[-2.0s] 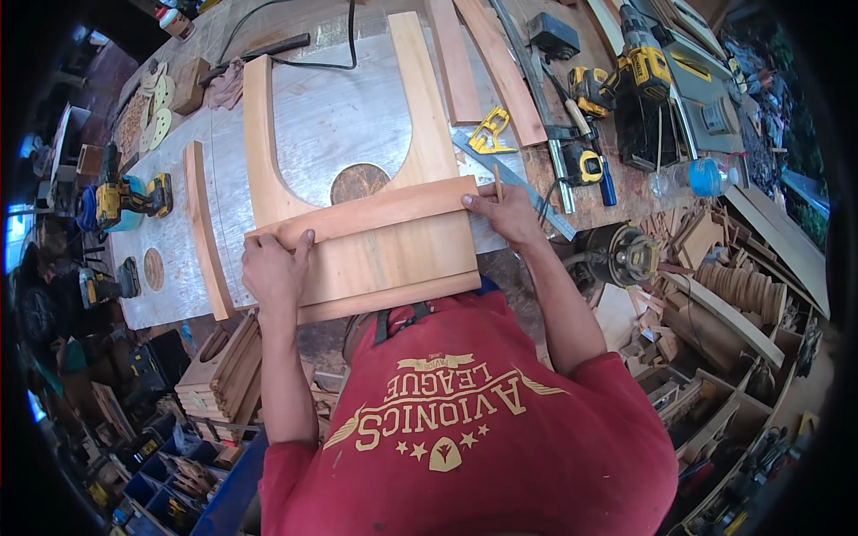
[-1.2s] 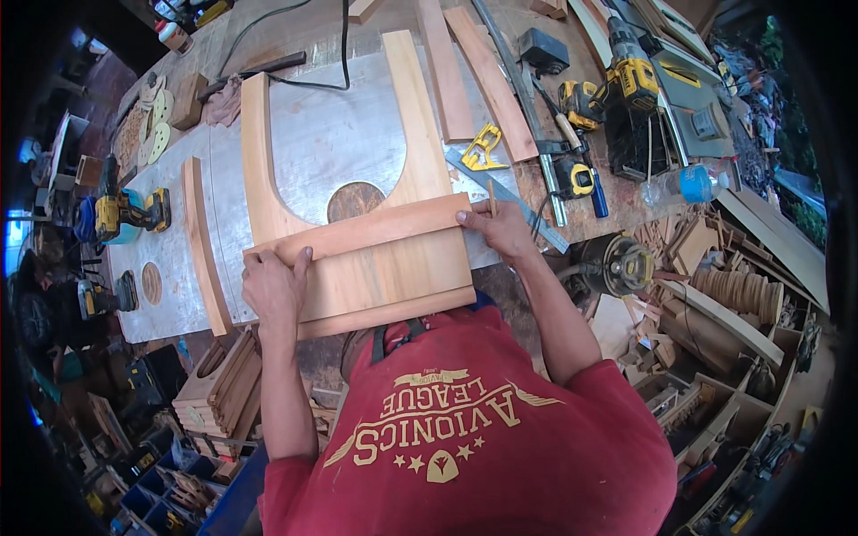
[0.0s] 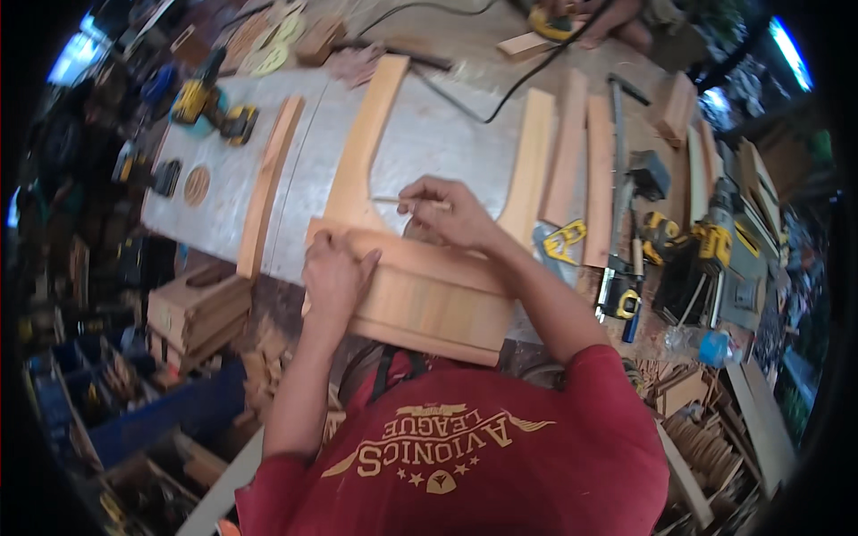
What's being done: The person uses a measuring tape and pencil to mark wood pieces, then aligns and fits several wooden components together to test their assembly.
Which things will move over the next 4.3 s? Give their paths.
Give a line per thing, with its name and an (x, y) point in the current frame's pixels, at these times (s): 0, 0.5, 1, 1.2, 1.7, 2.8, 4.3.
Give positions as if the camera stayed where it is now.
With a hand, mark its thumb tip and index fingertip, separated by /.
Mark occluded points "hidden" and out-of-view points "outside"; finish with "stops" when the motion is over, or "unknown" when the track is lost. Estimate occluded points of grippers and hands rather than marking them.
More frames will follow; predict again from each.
wooden strip: (413, 257) (406, 264) (417, 269) (421, 270) (420, 271) (419, 265) (303, 202)
pencil: (399, 201) (347, 216) (468, 224) (447, 214) (465, 243) (588, 289) (504, 354)
left hand: (375, 254)/(341, 238) (370, 261)/(334, 246) (365, 265)/(329, 249) (366, 264)/(332, 247) (359, 264)/(328, 246) (362, 257)/(329, 240) (301, 227)/(279, 212)
right hand: (408, 203)/(403, 199) (347, 218)/(337, 208) (468, 230)/(462, 228) (448, 225)/(435, 223) (471, 246)/(456, 241) (597, 299)/(593, 292) (486, 346)/(492, 344)

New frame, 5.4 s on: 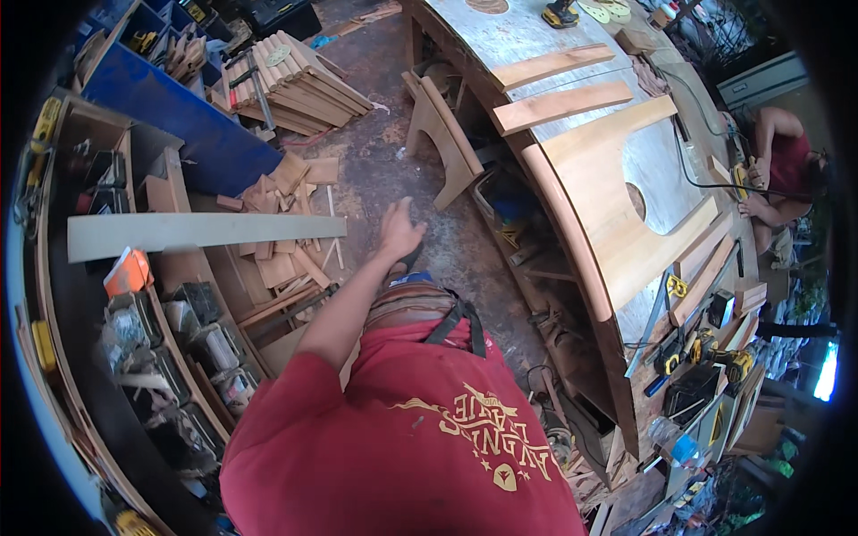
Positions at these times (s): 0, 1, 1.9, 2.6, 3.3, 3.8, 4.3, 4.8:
pencil: hidden hidden (450, 428) (481, 426) (588, 384) (631, 353) (672, 318) (648, 298)
yellow combination square: (666, 297) (666, 297) (666, 297) (666, 297) (666, 297) (665, 292) (674, 297) (647, 287)
U-shaped wooden panel with rounded rail: (444, 137) (442, 137) (431, 136) (465, 117) hidden hidden hidden hidden
left hand: (422, 221)/(405, 194) (453, 154)/(454, 156) (448, 154)/(447, 154) (444, 141)/(440, 119) (547, 166)/(545, 132) (595, 310)/(628, 276) (589, 312)/(613, 295) (636, 281)/(636, 284)
right hand: (518, 398)/(517, 401) (457, 447)/(459, 445) (442, 415)/(444, 424) (476, 416)/(476, 419) (587, 376)/(584, 379) (653, 305)/(663, 304) (662, 320)/(672, 308) (641, 310)/(649, 290)

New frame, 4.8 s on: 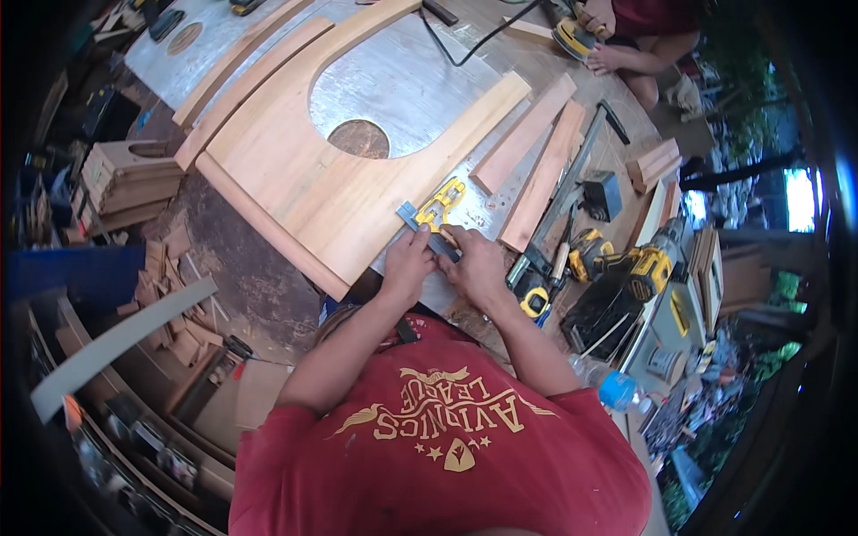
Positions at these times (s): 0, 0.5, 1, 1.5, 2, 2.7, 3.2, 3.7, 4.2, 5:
pencil: (449, 237) (454, 228) (513, 180) (539, 303) (543, 324) hidden hidden hidden (447, 150) (413, 158)
yellow combination square: (440, 225) (442, 229) (439, 229) (451, 226) (453, 237) (446, 222) (450, 228) (448, 229) (452, 235) (452, 237)
yellow and black tape measure: (534, 303) (534, 303) (534, 303) (539, 303) (538, 317) (529, 334) (515, 346) stops
right hand: (444, 257)/(447, 226) (457, 238)/(455, 217) (495, 177)/(491, 199) (536, 305)/(535, 294) (535, 336)/(542, 305) (529, 351)/(538, 308) (514, 364)/(534, 330) (586, 256)/(571, 269) (424, 169)/(427, 162) (404, 174)/(419, 171)

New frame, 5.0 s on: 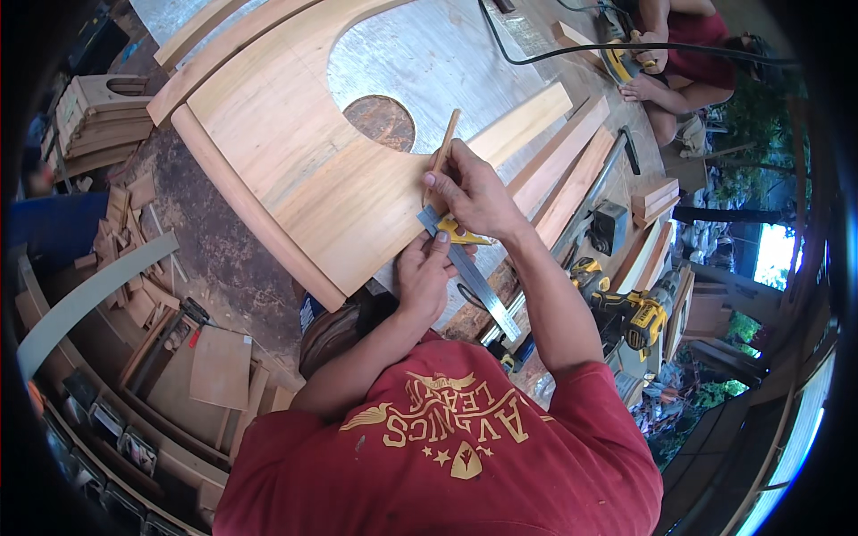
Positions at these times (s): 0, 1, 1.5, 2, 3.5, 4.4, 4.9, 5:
wooden strip: (228, 44) (228, 44) (228, 44) (228, 44) (358, 131) (409, 173) stops
pencil: (441, 155) (527, 194) (540, 302) (490, 325) (368, 346) (345, 294) stops
yellow combination square: (460, 248) (469, 244) (531, 184) (394, 73) (445, 116) stops
left hand: (442, 227)/(451, 220) (457, 237)/(461, 227) (486, 180)/(480, 143) (433, 92)/(430, 66) (374, 76)/(397, 80) (451, 181)/(446, 142) (450, 174)/(441, 123) (448, 175)/(438, 129)
right hand: (428, 173)/(443, 171) (522, 197)/(514, 186) (528, 303)/(533, 299) (473, 323)/(481, 318) (331, 356)/(366, 336) (314, 278)/(345, 286) (321, 279)/(337, 280) (327, 283)/(347, 280)

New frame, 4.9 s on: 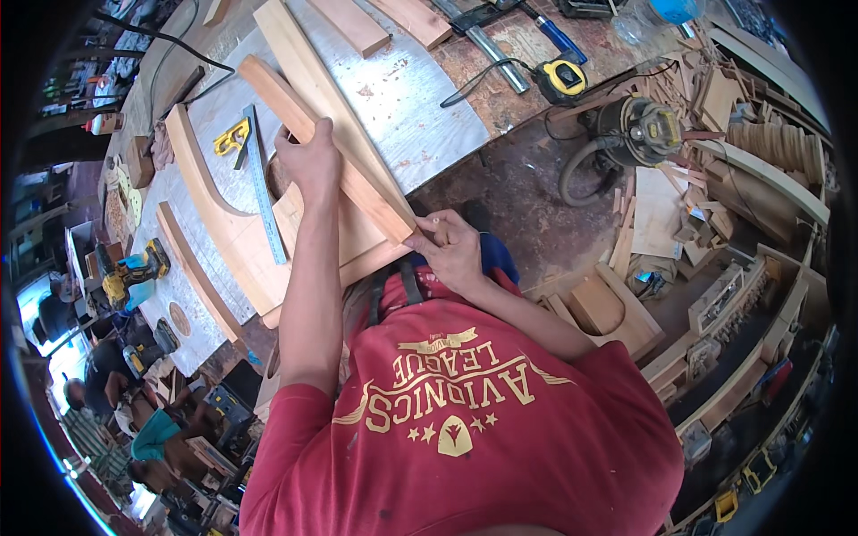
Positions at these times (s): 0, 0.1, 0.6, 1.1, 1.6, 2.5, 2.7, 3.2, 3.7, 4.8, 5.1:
pencil: (429, 225) (430, 225) (431, 224) (429, 226) (428, 226) (429, 224) (429, 225) (429, 224) (429, 226) (445, 205) (437, 127)
right hand: (405, 239)/(416, 222) (410, 234)/(417, 214) (410, 230)/(416, 219) (412, 229)/(420, 221) (411, 230)/(419, 222) (412, 229)/(420, 222) (412, 228)/(419, 223) (412, 229)/(421, 223) (413, 228)/(420, 224) (426, 217)/(426, 210) (411, 131)/(404, 132)

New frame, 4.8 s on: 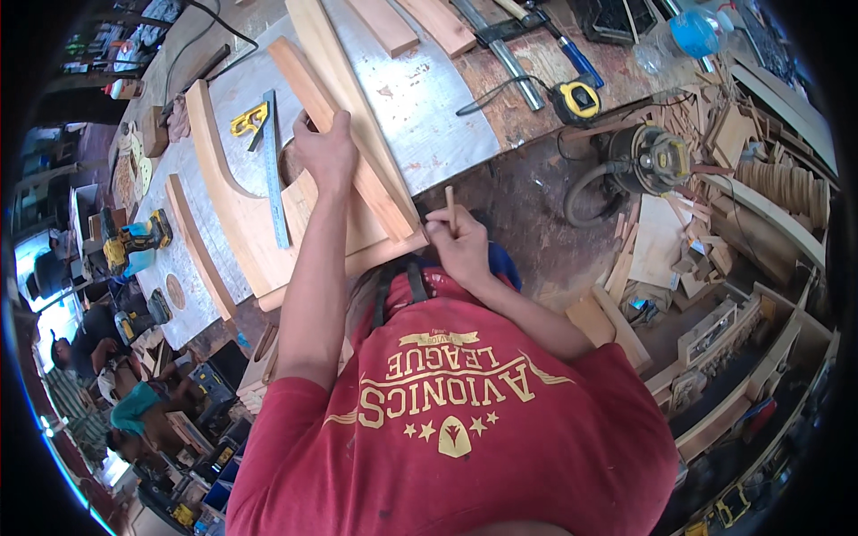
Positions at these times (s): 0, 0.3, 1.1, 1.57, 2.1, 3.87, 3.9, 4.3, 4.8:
pencil: (450, 210) (451, 134) (415, 172) (412, 173) (408, 175) (363, 178) (370, 187) (386, 295) (482, 322)
left hand: (342, 108)/(310, 109) (332, 100)/(312, 106) (319, 106)/(311, 111) (318, 100)/(305, 103) (335, 96)/(312, 82) (358, 135)/(335, 104) (358, 137)/(335, 105) (359, 129)/(332, 98) (334, 106)/(301, 75)
right hand: (431, 220)/(431, 213) (426, 135)/(419, 135) (400, 170)/(396, 159) (428, 201)/(428, 194) (388, 208)/(414, 181) (351, 196)/(359, 179) (361, 212)/(369, 194) (379, 288)/(388, 270) (475, 313)/(478, 310)

